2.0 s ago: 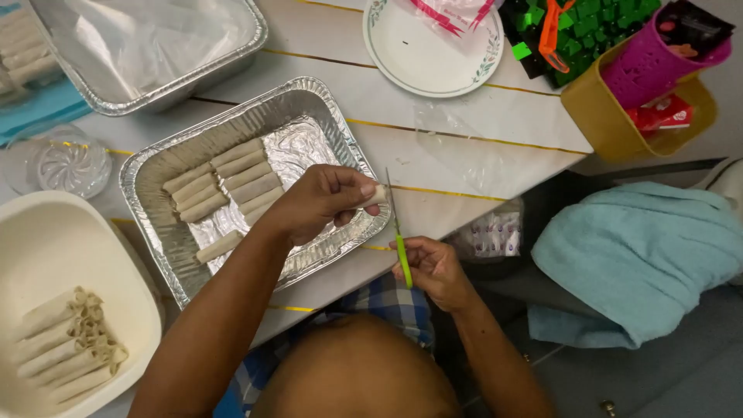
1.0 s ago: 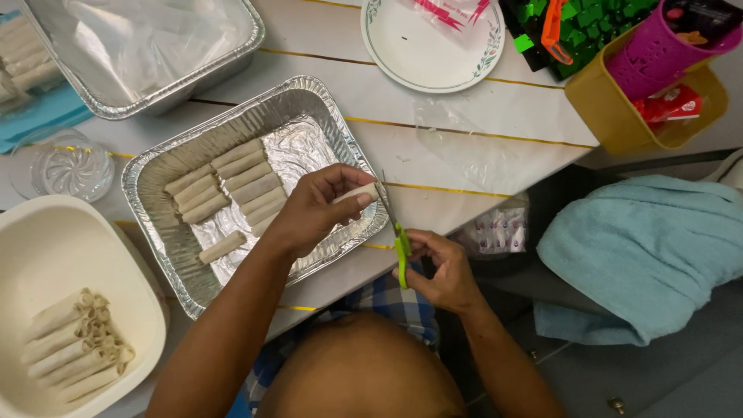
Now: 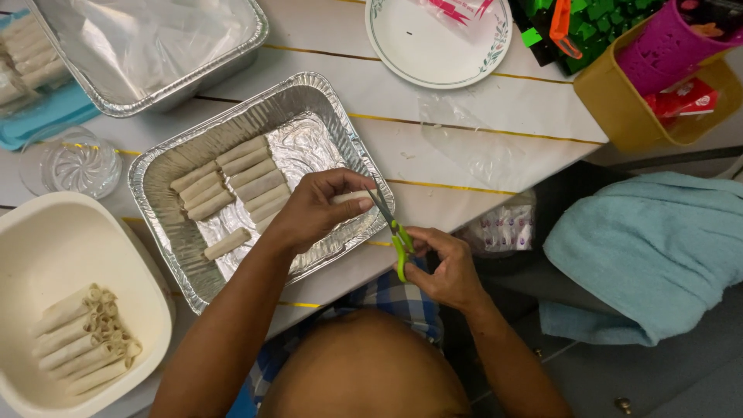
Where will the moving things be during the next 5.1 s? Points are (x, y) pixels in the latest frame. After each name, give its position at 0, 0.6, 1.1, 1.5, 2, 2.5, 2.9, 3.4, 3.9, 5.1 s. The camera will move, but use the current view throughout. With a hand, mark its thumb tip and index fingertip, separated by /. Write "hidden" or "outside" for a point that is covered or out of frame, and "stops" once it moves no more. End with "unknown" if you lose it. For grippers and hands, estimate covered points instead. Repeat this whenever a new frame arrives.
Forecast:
green-handled scissors: (396, 231) (416, 219) (409, 235) (404, 244) (406, 244) (402, 248) (400, 251) (399, 260) (396, 262) (427, 230)
uncooked spring roll: (353, 199) (358, 193) (361, 194) (360, 193) (353, 204) (352, 207) (351, 208) (349, 212) (344, 224) (227, 175)
left hand: (375, 203)/(376, 187) (375, 197)/(376, 180) (369, 198)/(374, 183) (363, 196)/(370, 177) (368, 214)/(370, 192) (369, 215)/(369, 186) (365, 213)/(367, 194) (357, 214)/(362, 194) (356, 229)/(363, 206) (241, 177)/(236, 161)
right hand: (400, 264)/(402, 229) (410, 251)/(412, 221) (406, 271)/(405, 237) (406, 286)/(398, 251) (408, 285)/(396, 252) (408, 291)/(390, 259) (407, 295)/(389, 263) (408, 310)/(387, 271) (404, 312)/(385, 275) (418, 274)/(419, 235)

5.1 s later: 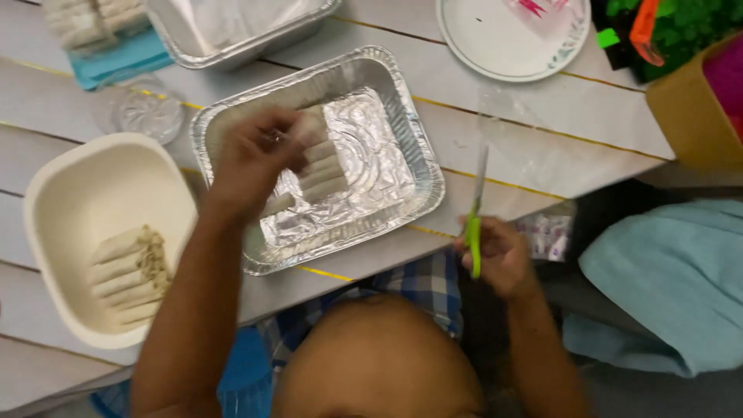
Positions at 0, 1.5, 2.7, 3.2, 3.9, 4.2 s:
green-handled scissors: (475, 221) (499, 162) stops
left hand: (311, 138)/(306, 122) (284, 124)/(297, 128) (300, 141)/(300, 132) (271, 184)/(266, 174) (255, 175)/(243, 147) (253, 176)/(242, 147)
right hand: (460, 263)/(465, 225) (480, 192)/(487, 166) stops

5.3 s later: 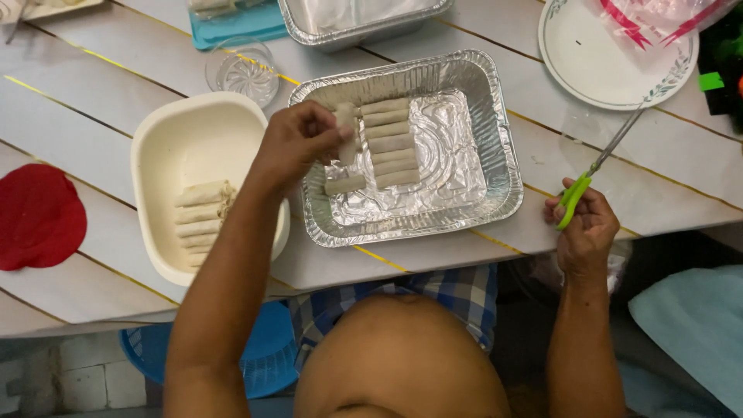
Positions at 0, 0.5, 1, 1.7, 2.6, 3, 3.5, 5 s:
green-handled scissors: (584, 179) (585, 180) (580, 179) (555, 159) (566, 159) stops
uncooked spring roll: (346, 132) (358, 169) (369, 186) (371, 200) (353, 156) (351, 162) (347, 165) (347, 158)
left hand: (350, 133)/(333, 132) (360, 169)/(358, 148) (370, 192)/(368, 176) (380, 219)/(364, 200) (357, 159)/(355, 150) (354, 164)/(345, 142) (333, 173)/(337, 139) (329, 168)/(333, 131)
right hand: (558, 206)/(568, 182) (559, 206)/(568, 182) (549, 209)/(567, 181) (555, 197)/(576, 172) (558, 197)/(583, 170) stops

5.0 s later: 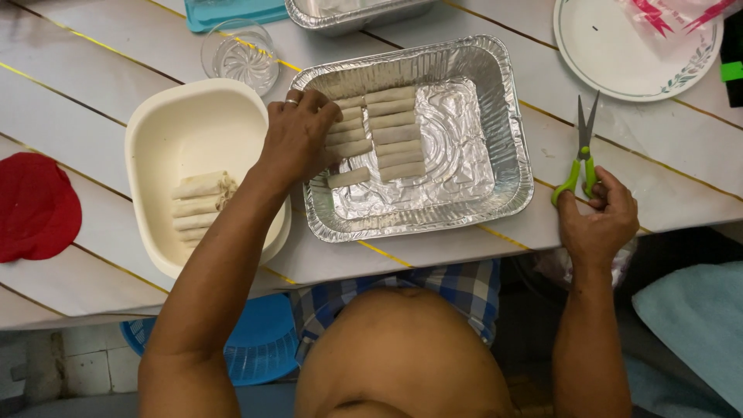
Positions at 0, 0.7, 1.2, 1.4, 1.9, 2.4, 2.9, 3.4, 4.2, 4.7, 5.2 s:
green-handled scissors: (584, 154) (583, 154) (576, 155) (569, 155) (550, 164) stops
left hand: (331, 160)/(335, 121) (329, 126)/(323, 117) (348, 157)/(341, 150) (347, 151)/(341, 151) (352, 156)/(349, 153) (383, 157)/(382, 143) (396, 155)/(399, 144) (396, 156)/(402, 144) (395, 156)/(403, 144) (394, 162)/(398, 145) (397, 162)/(405, 146)
right hand: (568, 193)/(599, 168) (567, 193)/(598, 168) (566, 194)/(598, 166) (563, 194)/(597, 163) (564, 203)/(583, 173) stops

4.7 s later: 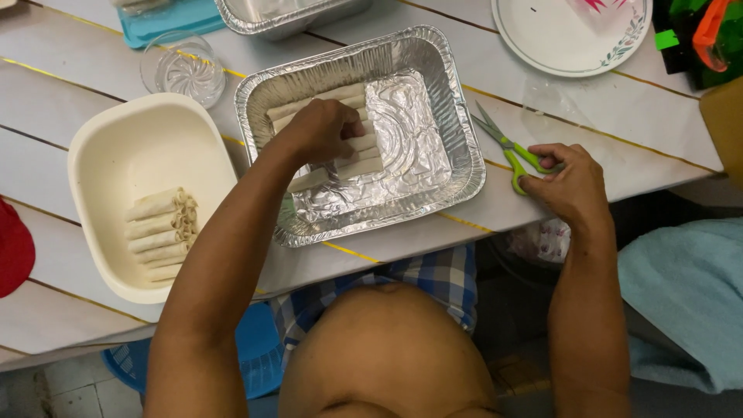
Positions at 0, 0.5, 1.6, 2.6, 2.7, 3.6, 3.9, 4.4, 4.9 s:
green-handled scissors: (509, 145) (507, 146) (506, 146) (494, 157) (495, 153) (541, 181) (510, 197) (497, 187) (497, 182)
uncooked spring roll: hidden hidden (365, 173) (351, 211) (352, 209) (392, 194) (439, 153) (478, 125) (484, 129)
left hand: (349, 161)/(352, 143) (353, 161)/(359, 144) (372, 185)/(371, 163) (351, 209)/(352, 207) (354, 210)/(355, 207) (403, 197)/(405, 181) (449, 161)/(451, 142) (488, 135)/(489, 120) (493, 137)/(495, 127)
right hand: (522, 181)/(529, 151) (522, 181)/(529, 150) (519, 182)/(534, 153) (514, 187)/(516, 165) (513, 183)/(520, 169) (517, 210)/(541, 180) (489, 235)/(509, 194) (485, 227)/(496, 185) (486, 218)/(497, 181)

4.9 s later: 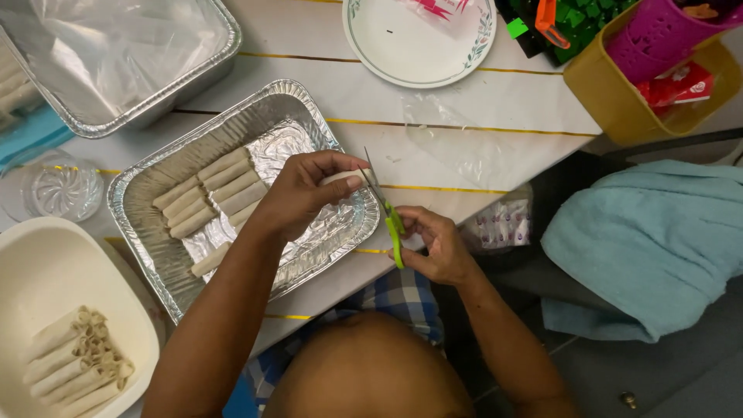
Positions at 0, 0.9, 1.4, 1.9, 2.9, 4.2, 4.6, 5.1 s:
left hand: (360, 183)/(362, 170) (362, 184)/(367, 170) (362, 185)/(366, 168) (366, 183)/(369, 170) (363, 178)/(368, 164) (344, 164)/(359, 163) (351, 172)/(359, 171) (347, 177)/(353, 167)

